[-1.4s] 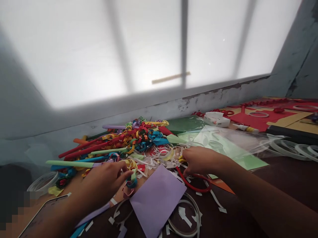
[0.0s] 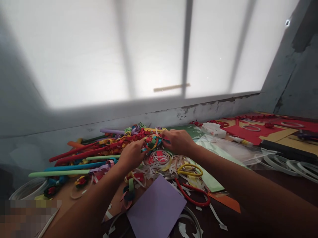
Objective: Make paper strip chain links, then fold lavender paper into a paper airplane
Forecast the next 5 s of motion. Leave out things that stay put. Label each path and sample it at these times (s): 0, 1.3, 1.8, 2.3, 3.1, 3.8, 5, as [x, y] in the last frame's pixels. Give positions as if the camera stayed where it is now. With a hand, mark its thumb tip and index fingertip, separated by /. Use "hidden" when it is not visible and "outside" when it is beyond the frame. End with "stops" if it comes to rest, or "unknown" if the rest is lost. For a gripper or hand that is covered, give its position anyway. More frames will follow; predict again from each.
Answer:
multicolored paper chain: [153, 142] [159, 145] [162, 145] stops
left hand: [148, 151]/[145, 145] [159, 143]/[156, 140] [163, 143]/[160, 140] [160, 142]/[158, 140] [164, 143]/[161, 140] [162, 144]/[161, 142] [163, 142]/[162, 139]
right hand: [162, 141]/[162, 136] [156, 142]/[156, 141] [159, 141]/[159, 139] [157, 141]/[157, 139] [160, 142]/[160, 140] [159, 141]/[158, 140] [161, 139]/[160, 138]

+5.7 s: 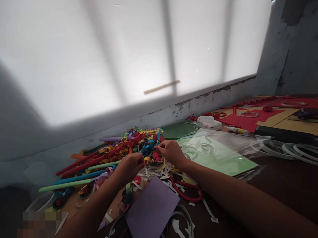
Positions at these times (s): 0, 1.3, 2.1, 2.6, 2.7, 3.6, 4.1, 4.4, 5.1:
multicolored paper chain: [150, 152] [147, 153] [147, 155] [147, 155] [147, 154] [146, 157] [146, 159] [146, 158] [147, 157]
left hand: [148, 162]/[146, 159] [142, 160]/[140, 154] [148, 162]/[147, 156] stops
right hand: [155, 145]/[155, 142] [153, 154]/[153, 149] [146, 161]/[148, 158] [146, 161]/[150, 161] [146, 160]/[149, 159] [145, 161]/[143, 155] [143, 162]/[142, 157] [143, 160]/[142, 156] [147, 154]/[146, 148]

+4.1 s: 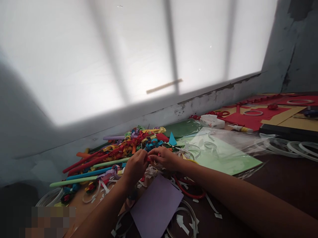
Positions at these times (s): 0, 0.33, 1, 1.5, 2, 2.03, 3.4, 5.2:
multicolored paper chain: [149, 157] [150, 156] [151, 155] [149, 151] [149, 152] [149, 152] [147, 150] [151, 146]
right hand: [146, 159]/[146, 155] [147, 157]/[146, 154] [150, 152]/[149, 147] [154, 155]/[153, 150] [153, 159]/[152, 154] [153, 158]/[152, 153] [157, 151]/[157, 146] [169, 136]/[169, 132]

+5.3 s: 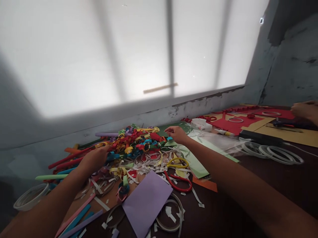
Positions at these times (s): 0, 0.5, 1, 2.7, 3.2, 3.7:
lavender paper sheet: [147, 202] [150, 196] [153, 197] [146, 177] [139, 171] [146, 180]
left hand: [113, 153]/[113, 147] [139, 226]/[150, 209] [141, 227]/[141, 230] [133, 197]/[125, 170] [124, 190]/[125, 183] [136, 192]/[127, 184]
right hand: [164, 136]/[164, 133] [166, 140]/[165, 135] [156, 147]/[151, 139] [151, 186]/[148, 191] [149, 181]/[149, 170] [150, 172]/[155, 170]

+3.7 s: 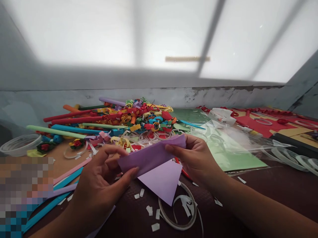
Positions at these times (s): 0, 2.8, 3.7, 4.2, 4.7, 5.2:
lavender paper sheet: [152, 157] [147, 184] [149, 190] [145, 190] [143, 189] [143, 188]
right hand: [165, 148]/[169, 147] [151, 172]/[155, 168] [148, 170]/[155, 173] [147, 172]/[151, 175] [144, 179]/[156, 184] [143, 178]/[156, 185]

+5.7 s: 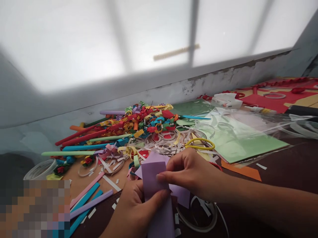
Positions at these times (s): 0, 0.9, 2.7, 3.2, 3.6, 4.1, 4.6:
lavender paper sheet: [158, 195] [157, 163] [132, 215] [131, 223] outside outside outside
lavender paper strip: hidden hidden hidden [60, 236] [77, 226] stops
left hand: [177, 187]/[173, 192] [170, 187]/[163, 173] unknown
right hand: [154, 179]/[169, 184] [166, 145]/[180, 156] [161, 223]/[168, 222] [162, 225]/[169, 236] outside [165, 231]/outside [165, 225]/[161, 229]

